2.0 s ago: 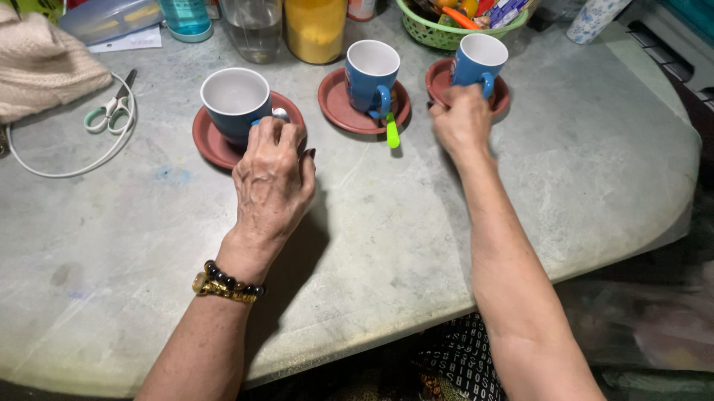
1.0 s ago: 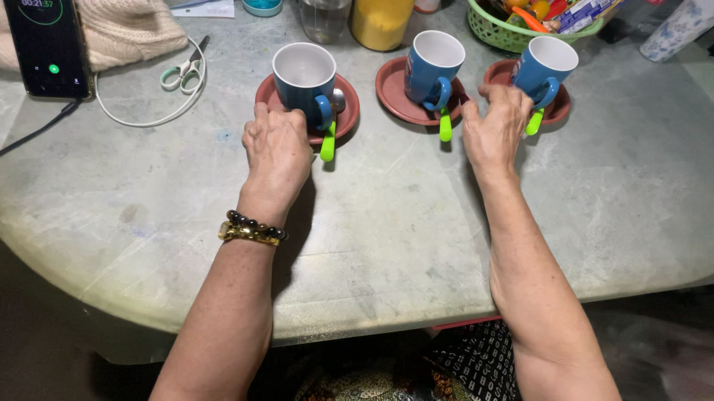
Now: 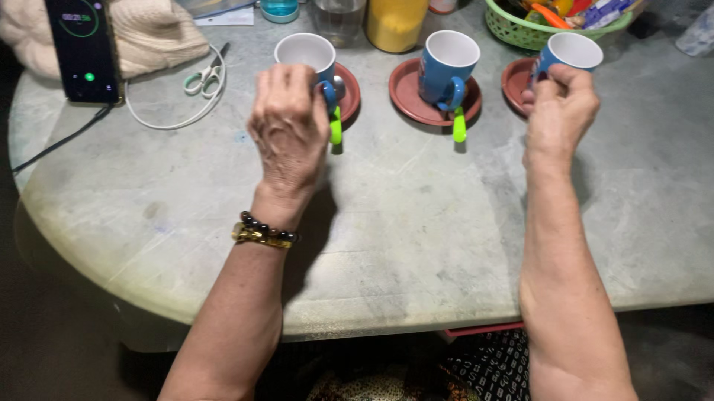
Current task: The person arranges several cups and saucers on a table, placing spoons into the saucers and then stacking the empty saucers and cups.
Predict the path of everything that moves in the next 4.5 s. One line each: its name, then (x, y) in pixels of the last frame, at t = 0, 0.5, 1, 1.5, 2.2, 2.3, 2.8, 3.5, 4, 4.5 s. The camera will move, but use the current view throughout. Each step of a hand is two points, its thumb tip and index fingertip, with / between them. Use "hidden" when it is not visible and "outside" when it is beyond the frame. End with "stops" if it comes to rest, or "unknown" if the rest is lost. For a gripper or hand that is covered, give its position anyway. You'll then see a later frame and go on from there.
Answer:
green-handled spoon: (337, 115) (337, 115) (337, 115) (339, 104) (290, 57) (294, 62) (320, 63) stops
green-handled spoon: (459, 118) (459, 118) (459, 118) (459, 118) (459, 118) (459, 118) (459, 118) (549, 81) (487, 60) (473, 60)
left hand: (312, 88)/(310, 81) (406, 173)/(420, 163) (403, 167)/(412, 160) (338, 130)/(343, 113) (270, 48)/(271, 27) (280, 54)/(283, 29) (437, 168)/(437, 110) (425, 167)/(430, 126) (418, 162)/(426, 120) (419, 143)/(410, 64)
right hand: (544, 79)/(549, 66) (475, 79)/(483, 61) (417, 115)/(416, 98) (416, 124)/(420, 103) (451, 105)/(456, 90) (457, 102)/(463, 88) (513, 97)/(520, 89) (558, 82)/(560, 71) (502, 58)/(511, 42) (449, 108)/(450, 99)

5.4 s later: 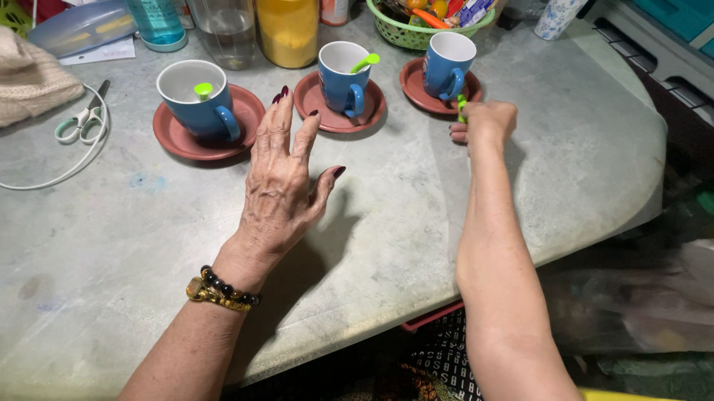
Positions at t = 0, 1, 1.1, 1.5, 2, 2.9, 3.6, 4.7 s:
green-handled spoon: (461, 105) (457, 55) stops
left hand: (336, 172)/(314, 112) (303, 139)/(251, 77) (295, 130)/(218, 75) (321, 168)/(282, 103) (324, 168)/(305, 134) (300, 152)/(254, 91) (323, 159)/(276, 94) (321, 154)/(282, 97)
right hand: (469, 105)/(467, 108) (453, 59)/(458, 42) (376, 84)/(376, 65) (290, 143)/(285, 109) (271, 153)/(269, 127) (364, 362)/(355, 325) (421, 391)/(410, 356) (411, 185)/(406, 187)

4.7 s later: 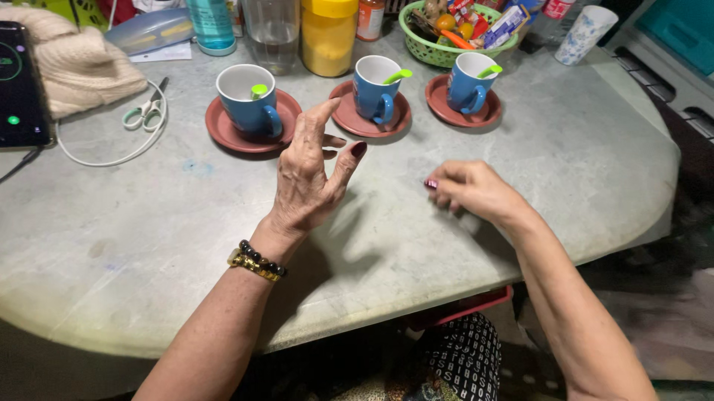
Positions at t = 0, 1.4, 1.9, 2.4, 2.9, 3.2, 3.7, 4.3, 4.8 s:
blue mug: (471, 81) (471, 81) (450, 148) (377, 176) (376, 174) (374, 173) (369, 171) (506, 101) (522, 98)
reddish-brown saucer: (463, 101) (466, 108) (440, 168) (375, 203) stops
green-handled spoon: (488, 72) (488, 72) (488, 72) (488, 72) (488, 72) (398, 165) (318, 125) (387, 205) (369, 200)
left hand: (363, 146)/(336, 94) (364, 154)/(344, 108) (350, 165)/(344, 133) (335, 154)/(335, 137) (344, 148)/(342, 132) (389, 182)/(396, 148) (299, 119)/(310, 101) (382, 209)/(390, 200) (367, 222)/(372, 219)
right hand: (435, 186)/(429, 188) (489, 123)/(488, 133) (474, 155)/(470, 151) (402, 175)/(395, 171) (419, 165)/(410, 170) (395, 184)/(388, 189) (409, 162)/(409, 180) (528, 113)/(514, 129) (532, 103)/(518, 118)

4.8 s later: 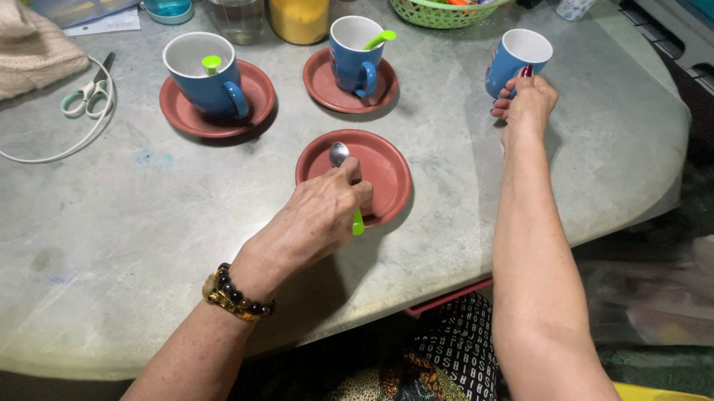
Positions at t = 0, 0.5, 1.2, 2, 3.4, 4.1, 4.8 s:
blue mug: (356, 53) (356, 53) (356, 53) (356, 53) (459, 58) (474, 62) (436, 77)
reddish-brown saucer: (350, 80) (350, 80) (350, 80) (351, 84) (360, 170) stops
reddish-brown saucer: (354, 178) (354, 178) (340, 186) (329, 189) (350, 136) (381, 111) (359, 164)
green-handled spoon: (349, 187) (345, 193) (323, 196) stops
left hand: (349, 210)/(354, 207) (344, 208)/(351, 199) (286, 165)/(286, 162) (278, 162)/(278, 160) (295, 142)/(292, 145) (338, 105)/(327, 104) (409, 84)/(420, 36)
right hand: (527, 68)/(512, 85) (534, 76)/(528, 82) (373, 142)/(375, 148) (381, 119)/(377, 110) (474, 73)/(463, 91) (486, 72)/(474, 91) (457, 84)/(452, 102)

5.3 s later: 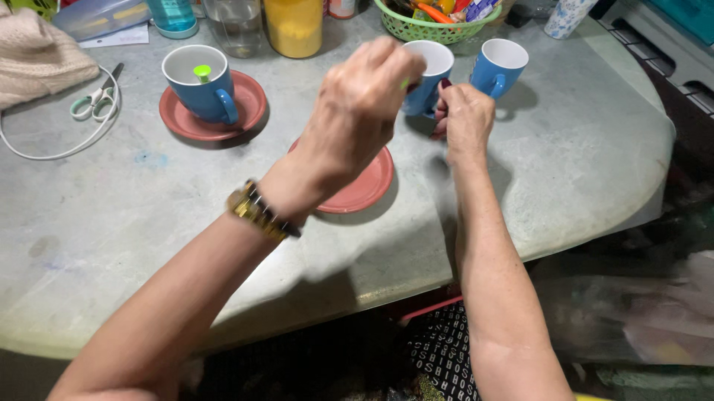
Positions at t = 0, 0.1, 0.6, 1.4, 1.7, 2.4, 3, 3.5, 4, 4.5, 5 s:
blue mug: (200, 82) (200, 82) (200, 82) (200, 82) (200, 82) (294, 99) (300, 100) (378, 73) (311, 111) (310, 98) (469, 80)
blue mug: (427, 76) (434, 72) (446, 72) (436, 72) stops
reddish-brown saucer: (212, 106) (212, 106) (212, 106) (212, 106) (204, 112) (289, 120) (295, 120) (291, 113) stops
reddish-brown saucer: (344, 176) (344, 176) (344, 176) (344, 176) (343, 180) (337, 200) (334, 207) hidden hidden hidden hidden
reddish-brown saucer: (344, 170) (344, 170) (344, 170) (344, 170) (341, 175) (333, 195) (328, 200) stops
green-handled spoon: (202, 74) (202, 74) (202, 74) (202, 74) (202, 74) (202, 74) (202, 74) (202, 74) (202, 74) (305, 173) (334, 204)
green-handled spoon: (405, 84) (389, 109) (337, 190) (282, 206) stops
left hand: (395, 89)/(408, 75) (387, 139)/(397, 125) (331, 237)/(346, 218) (122, 84)/(126, 79) (172, 124)/(124, 112) (262, 137)/(254, 135) (278, 139)/(271, 137) (292, 158)/(289, 148) (334, 143)/(312, 85) (337, 150)/(320, 130) (364, 235)/(376, 212)
right hand: (445, 84)/(439, 105) (455, 80)/(446, 101) (455, 83)/(445, 95) (424, 93)/(429, 84) (361, 146)/(354, 135) (367, 158)/(351, 151) (334, 121)/(333, 126) (436, 79)/(431, 93) (365, 112)/(362, 132) (370, 106)/(367, 124) (539, 82)/(534, 103)

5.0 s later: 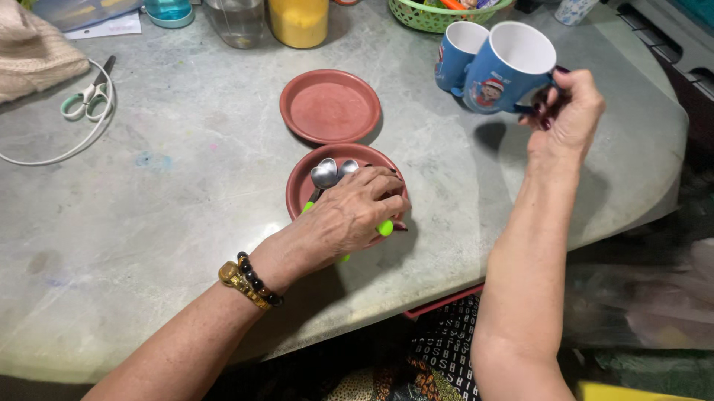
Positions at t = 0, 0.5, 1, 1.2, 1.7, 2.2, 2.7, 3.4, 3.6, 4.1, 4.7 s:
blue mug: (508, 69) (500, 100) (488, 103) stops
reddish-brown saucer: (329, 107) (329, 107) (329, 107) (329, 107) (268, 111) (270, 114) (347, 192) (313, 188) stops
reddish-brown saucer: (346, 192) (346, 192) (346, 192) (346, 192) (343, 198) (364, 177) (366, 162) (346, 174) (342, 173) (328, 177) (326, 176)
green-handled spoon: (357, 203) (358, 215) (330, 213) (330, 213) (330, 213) (330, 213) (330, 213) (315, 200) (320, 187) (304, 155) (327, 197)
green-handled spoon: (347, 206) (347, 206) (347, 206) (347, 206) (347, 206) (347, 206) (347, 206) (347, 206) (324, 195) (315, 158) (343, 191)
green-handled spoon: (315, 199) (315, 199) (315, 199) (315, 199) (315, 199) (315, 199) (315, 199) (308, 170) (308, 164) (301, 146) (317, 192)
left hand: (387, 233)/(399, 209) (382, 267)/(408, 204) (319, 138)/(335, 112) (295, 152)/(314, 126) (272, 143)/(284, 133) (251, 129)/(222, 100) (309, 167)/(316, 143) (344, 178)/(310, 161) (373, 208)/(319, 152) (307, 190)/(298, 174) (296, 152)/(286, 144)
right hand: (567, 69)/(561, 92) (544, 98)/(539, 108) (554, 92)/(557, 93) (516, 83)/(517, 74) (370, 166)/(380, 151) (394, 150)/(391, 145) (405, 142)/(409, 136) (375, 147)/(378, 144) (375, 144)/(374, 143) (360, 146)/(356, 145) (357, 151)/(354, 139)

